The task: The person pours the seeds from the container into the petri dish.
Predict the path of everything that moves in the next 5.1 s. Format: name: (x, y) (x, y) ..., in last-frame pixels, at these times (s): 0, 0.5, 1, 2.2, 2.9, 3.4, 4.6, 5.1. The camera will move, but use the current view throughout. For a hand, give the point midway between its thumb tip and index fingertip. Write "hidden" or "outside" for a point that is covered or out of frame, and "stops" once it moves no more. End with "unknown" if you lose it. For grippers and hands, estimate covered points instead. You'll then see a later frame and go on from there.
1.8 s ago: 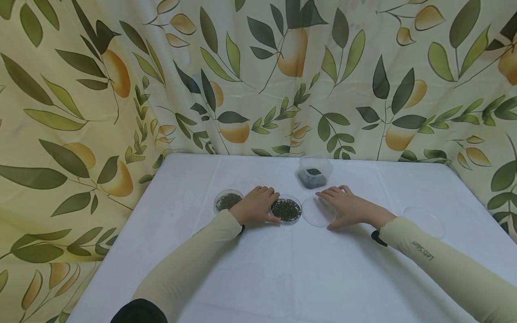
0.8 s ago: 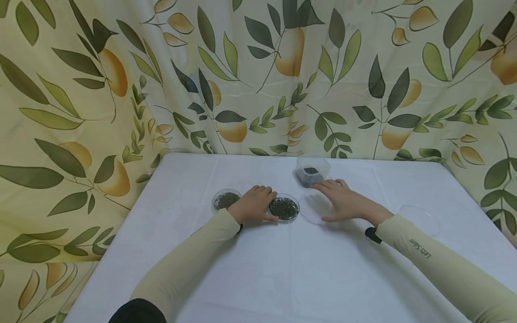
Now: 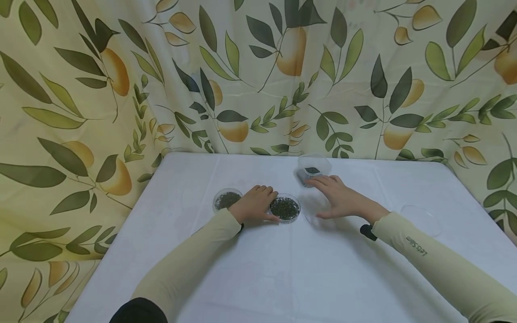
clear round petri dish lid: (312, 201) (311, 199) (304, 199) (290, 200) (284, 203) (281, 204) stops
left hand: (287, 208) (288, 208) (288, 208) (283, 206) (281, 205) stops
right hand: (319, 198) (316, 196) (308, 196) (298, 197) (287, 200) (284, 202) (283, 212) (284, 211)

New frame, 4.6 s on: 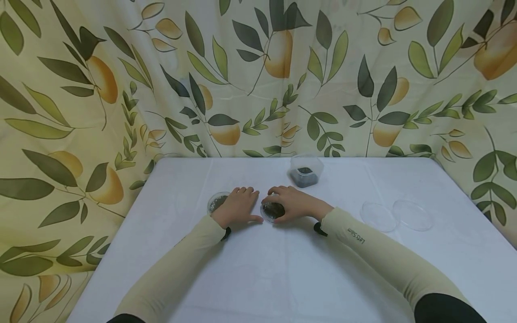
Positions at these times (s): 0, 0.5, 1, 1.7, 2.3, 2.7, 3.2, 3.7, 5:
left hand: (270, 206) (272, 206) (276, 200) (289, 192) (297, 183) (300, 176) (305, 173) unknown
right hand: (277, 213) (278, 212) (287, 205) (309, 197) (336, 196) (351, 196) (367, 202) (375, 206) (389, 216)

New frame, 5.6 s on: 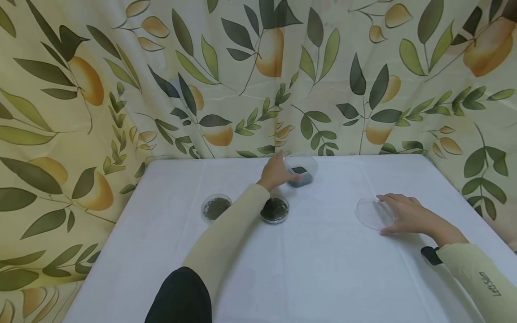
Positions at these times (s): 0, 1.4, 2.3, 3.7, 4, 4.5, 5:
clear square plastic seed container: (301, 170) (301, 170) (307, 169) (309, 169) (309, 169) (311, 169) (314, 171)
left hand: (301, 162) (305, 170) (311, 169) (312, 169) stops

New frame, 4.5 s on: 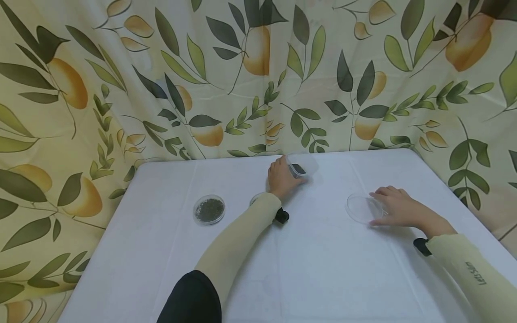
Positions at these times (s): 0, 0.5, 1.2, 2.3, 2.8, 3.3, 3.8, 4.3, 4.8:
clear square plastic seed container: (302, 167) (305, 168) (315, 169) (335, 176) (339, 177) (343, 178) (345, 180) (348, 182) (351, 183)
left hand: (305, 168) (307, 168) (318, 170) (338, 176) (341, 177) (345, 178) (347, 179) (350, 181) (352, 180)

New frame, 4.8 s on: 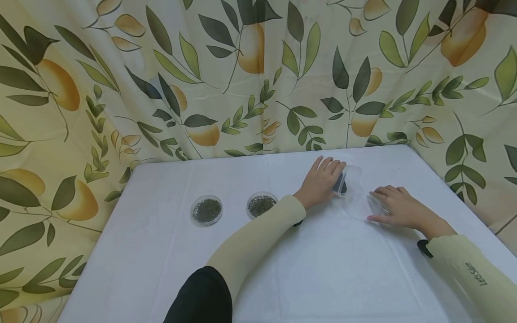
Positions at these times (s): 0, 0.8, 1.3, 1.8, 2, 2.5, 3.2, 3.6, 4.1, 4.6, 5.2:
clear square plastic seed container: (348, 180) (353, 182) (354, 182) (356, 182) (357, 183) (358, 181) (360, 179) (362, 178) (362, 177) stops
left hand: (349, 177) (354, 177) (355, 177) (356, 178) (357, 178) (359, 176) (360, 171) (362, 171) stops

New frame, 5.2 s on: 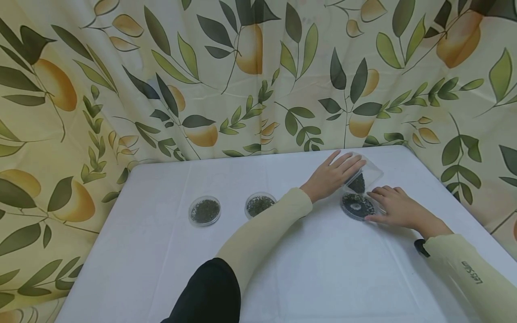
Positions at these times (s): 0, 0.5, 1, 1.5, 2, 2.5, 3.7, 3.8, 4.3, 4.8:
clear square plastic seed container: (363, 175) (363, 174) (363, 174) (362, 174) (361, 175) (357, 175) (341, 173) (340, 173) (329, 169) (321, 166)
left hand: (363, 171) (364, 171) (363, 168) (361, 165) (361, 166) (358, 171) (343, 173) (341, 173) (331, 170) (324, 166)

